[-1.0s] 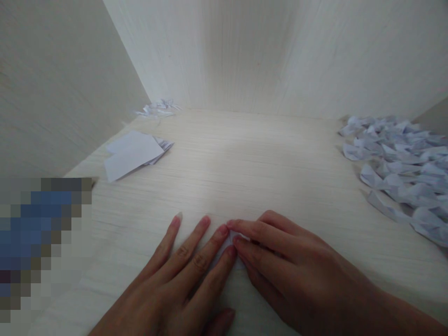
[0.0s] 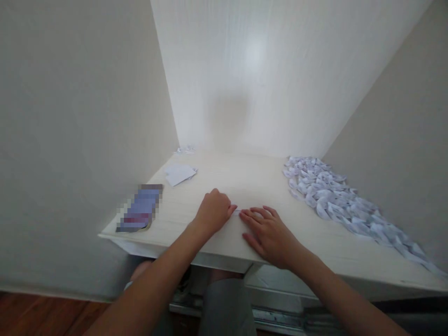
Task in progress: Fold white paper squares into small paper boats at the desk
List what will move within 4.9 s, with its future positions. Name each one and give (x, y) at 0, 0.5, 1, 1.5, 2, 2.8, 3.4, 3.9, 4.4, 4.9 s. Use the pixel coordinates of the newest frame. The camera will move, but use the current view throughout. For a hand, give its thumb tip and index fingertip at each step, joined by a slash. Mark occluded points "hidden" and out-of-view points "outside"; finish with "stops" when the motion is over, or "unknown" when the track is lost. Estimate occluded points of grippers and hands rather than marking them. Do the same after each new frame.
small folded white paper: (237, 213) (232, 215) (242, 210) (232, 259) (225, 206) (217, 191) (216, 194) (216, 195) (218, 197) (222, 197)
left hand: (236, 206)/(230, 209) (235, 204)/(231, 203) (245, 216)/(233, 212) (234, 280)/(228, 235) (227, 210)/(223, 198) (220, 194)/(214, 188) (219, 196)/(217, 193) (219, 195)/(207, 191) (220, 197)/(205, 190) (221, 201)/(220, 195)
right hand: (245, 233)/(239, 214) (245, 235)/(239, 217) (248, 229)/(255, 212) (237, 263)/(234, 242) (230, 204)/(227, 198) (218, 193)/(218, 188) (219, 191)/(218, 194) (220, 195)/(220, 187) (224, 194)/(225, 187) (227, 193)/(231, 188)

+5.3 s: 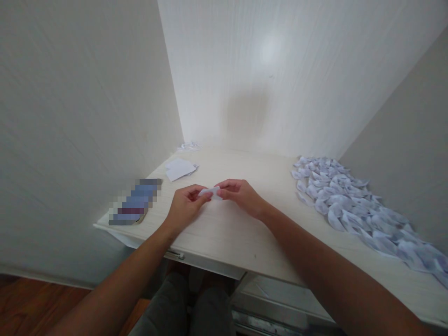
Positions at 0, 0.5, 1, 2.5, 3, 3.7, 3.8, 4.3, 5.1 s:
right hand: (217, 191)/(216, 190) (216, 192)/(220, 194) (217, 194)/(221, 195) (223, 182)/(223, 187) (220, 188)/(222, 184) (223, 187)/(228, 181) (223, 187)/(228, 181) (224, 186)/(222, 182) (217, 186)/(219, 187)

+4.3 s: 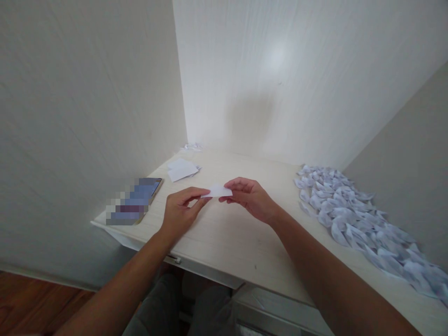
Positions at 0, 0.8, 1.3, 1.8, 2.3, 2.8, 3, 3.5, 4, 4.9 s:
small folded white paper: (218, 191) (215, 188) (216, 189) (215, 190) (216, 191) (221, 183) (224, 181) stops
left hand: (209, 197)/(211, 193) (210, 196)/(211, 194) (211, 191)/(206, 190) (212, 192)/(206, 188) (211, 192)/(205, 189) (215, 182)/(206, 185) (220, 182)/(212, 184) (222, 182)/(214, 178) (221, 181)/(221, 184) (219, 180)/(218, 184)
right hand: (228, 192)/(226, 187) (221, 191)/(222, 192) (220, 191)/(225, 191) (217, 195)/(223, 189) (218, 193)/(223, 188) (226, 182)/(239, 187) (228, 181)/(239, 186) (230, 180)/(238, 182) (232, 179)/(239, 178) (232, 180)/(232, 183)

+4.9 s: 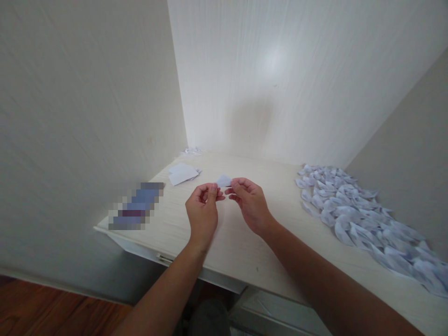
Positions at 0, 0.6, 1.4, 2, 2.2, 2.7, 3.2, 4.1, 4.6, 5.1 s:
small folded white paper: (224, 182) (226, 186) (227, 190) (224, 190) (224, 189) (228, 188) (230, 187) (232, 192) (232, 191) (233, 187)
left hand: (217, 182)/(217, 186) (224, 186)/(222, 190) (225, 189)/(224, 189) (223, 193)/(219, 186) (223, 191)/(219, 186) (227, 191)/(224, 185) (226, 190)/(226, 183) (231, 187)/(230, 186) unknown
right hand: (230, 182)/(231, 184) (227, 185)/(229, 188) (229, 187)/(227, 191) (228, 190)/(226, 184) (225, 193)/(225, 184) (228, 189)/(228, 181) (234, 186)/(231, 182) (237, 188)/(231, 187) (236, 187)/(231, 190) (238, 183)/(232, 179)

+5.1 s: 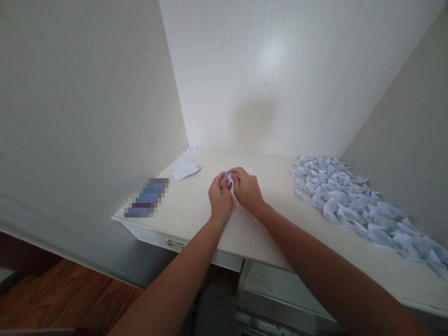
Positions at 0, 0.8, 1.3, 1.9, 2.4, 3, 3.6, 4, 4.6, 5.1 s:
small folded white paper: (230, 178) (225, 176) (227, 179) (223, 180) (218, 184) (217, 186) (218, 186) (217, 187) stops
left hand: (225, 177)/(226, 172) (226, 176)/(223, 172) (230, 178)/(229, 172) (227, 179)/(220, 174) (219, 183)/(215, 181) (218, 185)/(214, 183) (221, 188)/(216, 184) (221, 189)/(213, 184) (218, 186)/(218, 190) (219, 185)/(218, 192)
right hand: (234, 174)/(229, 171) (229, 174)/(227, 174) (231, 173)/(229, 175) (225, 179)/(230, 177) (217, 183)/(223, 184) (216, 184)/(220, 188) (219, 184)/(222, 190) (219, 186)/(221, 192) (218, 190)/(220, 197) (218, 187)/(222, 194)

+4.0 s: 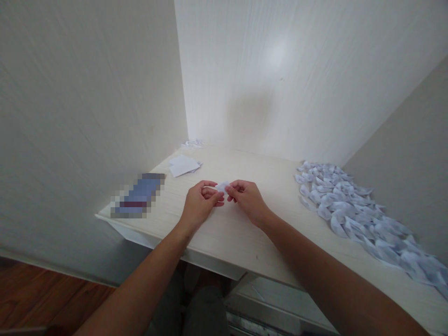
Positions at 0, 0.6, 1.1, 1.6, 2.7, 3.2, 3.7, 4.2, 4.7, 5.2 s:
small folded white paper: (222, 189) (221, 195) (223, 192) (222, 189) (212, 194) (212, 190) (213, 189) (212, 190) stops
left hand: (227, 192)/(217, 185) (224, 188)/(222, 192) (225, 188)/(222, 194) (226, 191)/(220, 194) (212, 202)/(213, 192) (209, 197)/(210, 191) (208, 194)/(210, 191) (208, 195)/(209, 192) (211, 191)/(207, 188) (211, 192)/(210, 186)
right hand: (224, 187)/(226, 194) (222, 193)/(224, 200) (224, 189)/(226, 196) (223, 188)/(228, 193) (215, 202)/(214, 192) (215, 198)/(215, 193) (216, 190)/(216, 193) (215, 191)/(217, 195) (213, 190)/(216, 191) (213, 190)/(213, 190)

